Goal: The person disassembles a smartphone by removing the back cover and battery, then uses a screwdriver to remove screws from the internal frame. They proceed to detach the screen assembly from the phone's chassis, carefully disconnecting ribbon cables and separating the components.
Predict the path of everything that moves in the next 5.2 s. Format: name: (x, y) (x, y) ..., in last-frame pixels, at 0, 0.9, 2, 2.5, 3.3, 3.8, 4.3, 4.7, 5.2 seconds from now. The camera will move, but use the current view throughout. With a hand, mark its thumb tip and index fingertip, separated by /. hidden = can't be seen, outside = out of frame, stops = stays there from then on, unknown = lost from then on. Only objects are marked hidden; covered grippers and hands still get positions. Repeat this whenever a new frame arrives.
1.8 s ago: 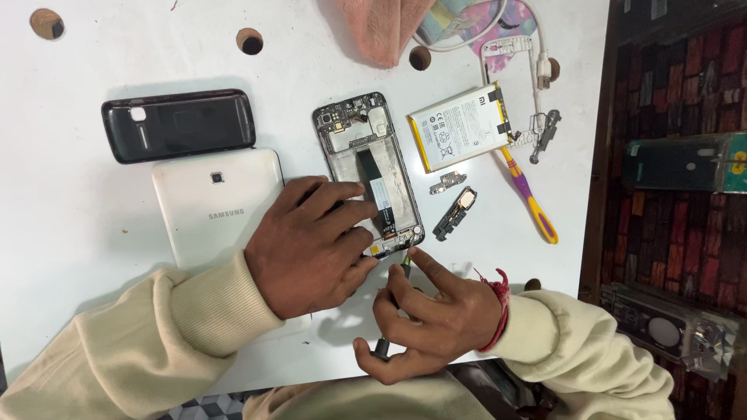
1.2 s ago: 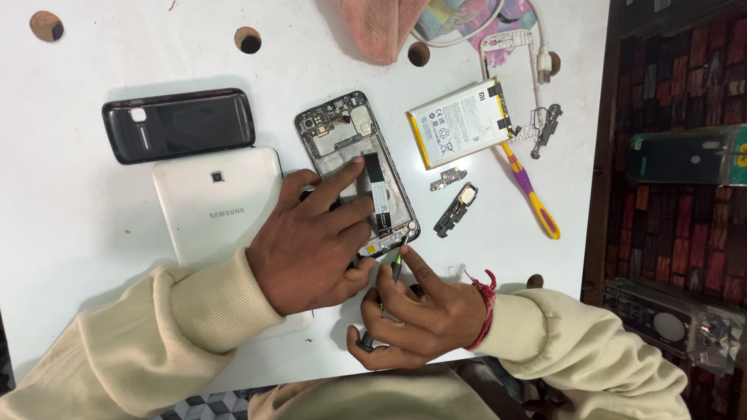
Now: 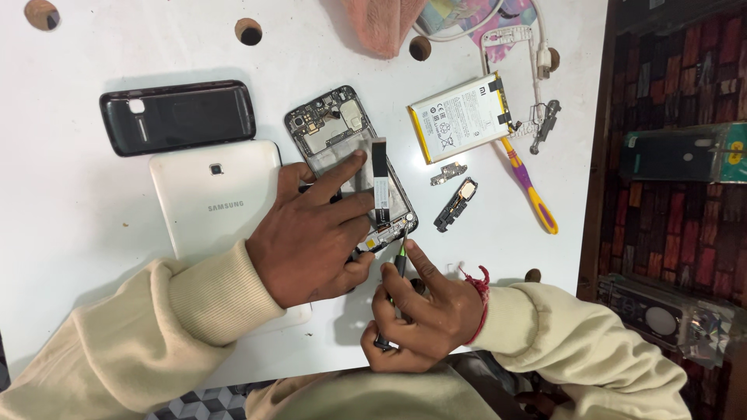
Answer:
smartphone chassis frame: (351, 170) (376, 212) (393, 228) (394, 227) (392, 230) (391, 226) (388, 228) (388, 236) (388, 241)
green and black screwdriver: (393, 292) (503, 219) (483, 165) (492, 165) (517, 170) (490, 177) (530, 174) hidden hidden
phone motherboard: (326, 120) (368, 160) (399, 171) (399, 171) (399, 171) (399, 171) (399, 171) (397, 181) (393, 186)
left hand: (360, 258)/(349, 232) (361, 293)/(359, 276) (378, 253)/(384, 202) (379, 249)/(382, 200) (374, 237)/(379, 180) (370, 232)/(373, 170) (353, 227)/(371, 167) (346, 235)/(374, 160) (343, 234)/(376, 172)
right hand: (379, 300)/(378, 318) (464, 211)/(504, 199) (459, 176)/(531, 143) (470, 175)/(548, 141) (497, 179)/(558, 145) (468, 185)/(516, 136) (515, 165)/(533, 144) (405, 238)/(416, 184) (405, 235)/(411, 191)

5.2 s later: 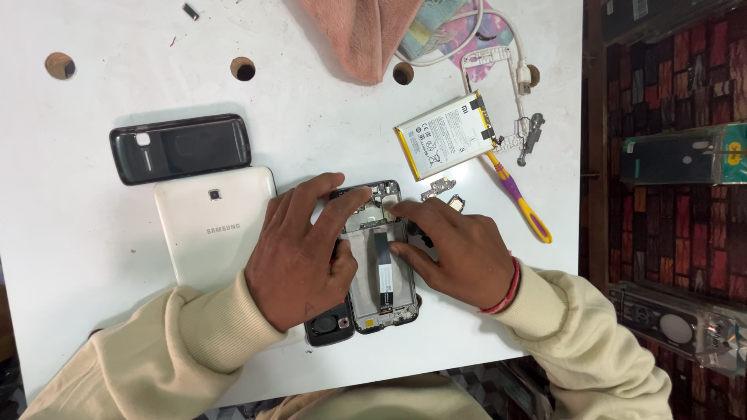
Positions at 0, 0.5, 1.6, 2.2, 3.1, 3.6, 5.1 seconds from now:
smartphone chassis frame: (376, 257) (373, 257) (383, 249) (385, 246) (400, 216) (396, 209) (427, 200)
phone motherboard: (370, 204) (367, 207) (359, 194) (351, 189) (353, 184) (353, 180) (329, 186)
left hand: (332, 252)/(359, 191) (329, 252)/(355, 195) (322, 227)/(346, 201) (330, 226)/(344, 193) (317, 212)/(331, 181) (314, 210)/(328, 178) (327, 213)/(320, 171)
right hand: (393, 250)/(396, 207) (402, 331)/(361, 312) (420, 311)/(409, 309) (430, 327)/(425, 287) (499, 212)/(480, 177) (490, 206)/(492, 187) (503, 217)/(494, 206)

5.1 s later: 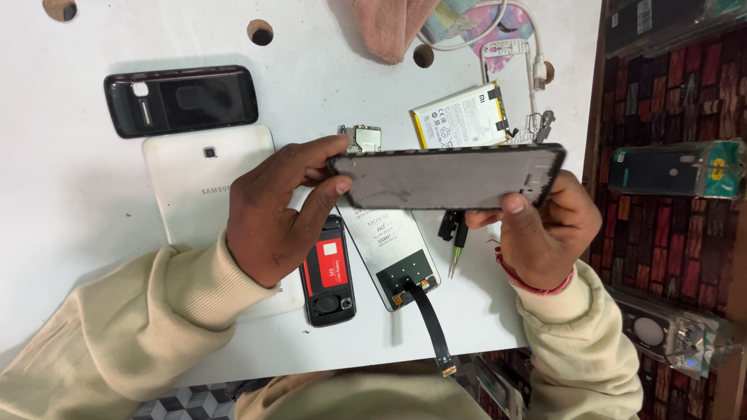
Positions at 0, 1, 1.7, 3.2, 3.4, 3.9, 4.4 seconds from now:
smartphone chassis frame: (446, 177) (375, 166) (323, 96) (320, 92) (319, 93) (318, 96) (315, 89)
phone display panel with ribbon cable: (386, 239) (386, 239) (386, 239) (396, 242) (399, 239) (400, 239) (420, 240)
left hand: (345, 184)/(342, 139) (314, 164)/(299, 109) (250, 123)/(197, 73) (252, 119)/(197, 62) (254, 119)/(204, 63) (259, 122)/(210, 64) (249, 117)/(196, 68)
right hand: (519, 200)/(508, 191) (445, 221)/(431, 221) (408, 240)/(404, 216) (380, 275)/(399, 189) (392, 270)/(401, 201) (415, 260)/(407, 214) (470, 249)/(453, 210)

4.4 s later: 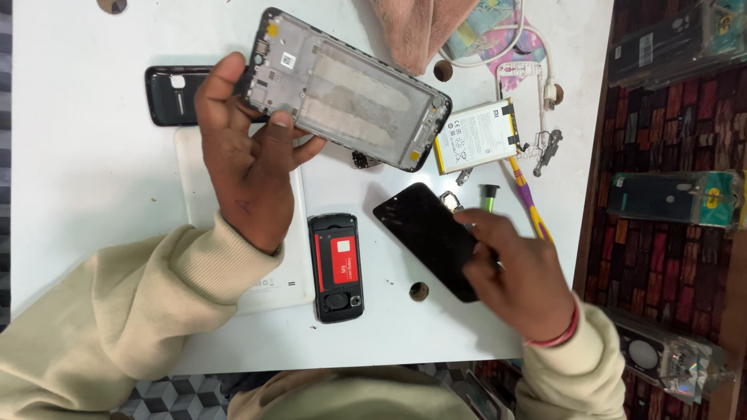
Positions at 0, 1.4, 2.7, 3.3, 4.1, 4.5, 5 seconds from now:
smartphone chassis frame: (345, 92) (351, 104) (341, 92) (339, 83) (335, 76) (339, 93) (387, 189)
phone display panel with ribbon cable: (434, 240) (471, 187) (404, 242) (397, 238) (451, 259) stops
phone motherboard: (365, 160) (365, 160) (365, 160) (365, 160) (383, 146) (423, 152) (489, 161)
left hand: (284, 112)/(241, 65) (296, 119)/(264, 67) (282, 114)/(235, 55) (274, 113)/(225, 46) (267, 105)/(233, 72) (267, 106)/(234, 70) (325, 157)/(325, 100)
right hand: (479, 255)/(465, 215) (517, 200)/(516, 155) (405, 279)/(378, 254) (440, 247)/(428, 234) (401, 178)/(356, 151) (452, 165)/(431, 147) (536, 158)/(532, 135)

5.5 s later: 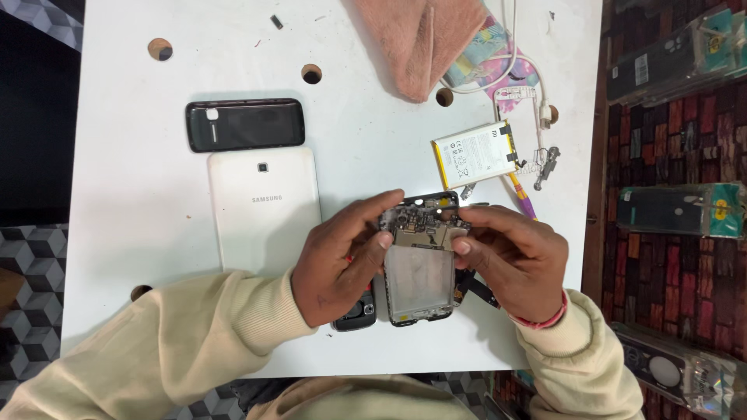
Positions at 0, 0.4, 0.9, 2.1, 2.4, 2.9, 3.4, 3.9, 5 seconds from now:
smartphone chassis frame: (418, 259) (413, 257) (417, 259) (408, 280) (408, 277) (402, 285) (402, 286) (400, 287) (398, 294)
phone motherboard: (425, 226) (417, 222) (423, 226) (414, 242) (415, 240) (413, 245) (409, 245) (407, 246) (408, 253)
left hand: (386, 238)/(399, 194) (386, 237)/(393, 192) (390, 243)/(400, 203) (387, 241)/(395, 217) (392, 244)/(398, 211) (403, 264)/(408, 215) (403, 265)/(407, 216) (405, 266)/(408, 217) (413, 278)/(418, 224)
right hand: (460, 244)/(464, 211) (449, 236)/(456, 209) (446, 238)/(469, 191) (430, 263)/(440, 211) (421, 261)/(440, 215) (428, 253)/(443, 223) (429, 247)/(441, 235) (429, 247)/(437, 232) (431, 246)/(431, 231)

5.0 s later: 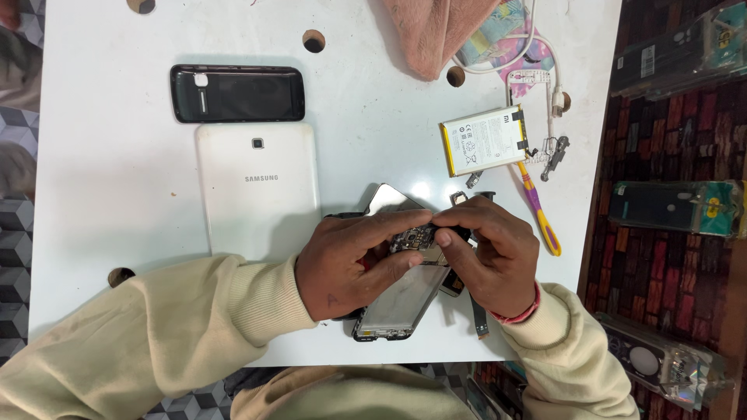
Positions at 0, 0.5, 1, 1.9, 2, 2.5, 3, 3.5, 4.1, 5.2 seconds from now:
smartphone chassis frame: (403, 283) (405, 279) (409, 280) (364, 194) (363, 191) (365, 187) (370, 186) (366, 213) (397, 208) (372, 202)
phone display panel with ribbon cable: (393, 202) (393, 202) (393, 202) (445, 253) (446, 252) (452, 231) (455, 233) (462, 227) stops
phone motherboard: (420, 243) (422, 241) (428, 238) (348, 132) (347, 127) (350, 124) (355, 125) (348, 158) (378, 169) (357, 145)
white battery with yellow edges: (483, 140) (483, 140) (483, 140) (483, 140) (483, 140) (483, 140) (483, 140) (483, 140) (483, 140) (526, 143)
left hand: (420, 267)/(428, 210) (414, 260)/(423, 209) (418, 264)/(426, 213) (325, 148)/(311, 105) (324, 143)/(309, 101) (323, 149)/(310, 103) (328, 148)/(310, 97) (330, 165)/(321, 121) (359, 186)/(348, 145) (327, 160)/(322, 123)
right hand: (438, 234)/(439, 218) (452, 231)/(444, 216) (436, 242)/(440, 212) (437, 271)/(448, 215) (427, 285)/(433, 212) (452, 249)/(454, 200) (453, 228)/(453, 190) (489, 192)/(488, 176) (434, 264)/(444, 211) (579, 141)/(588, 130)

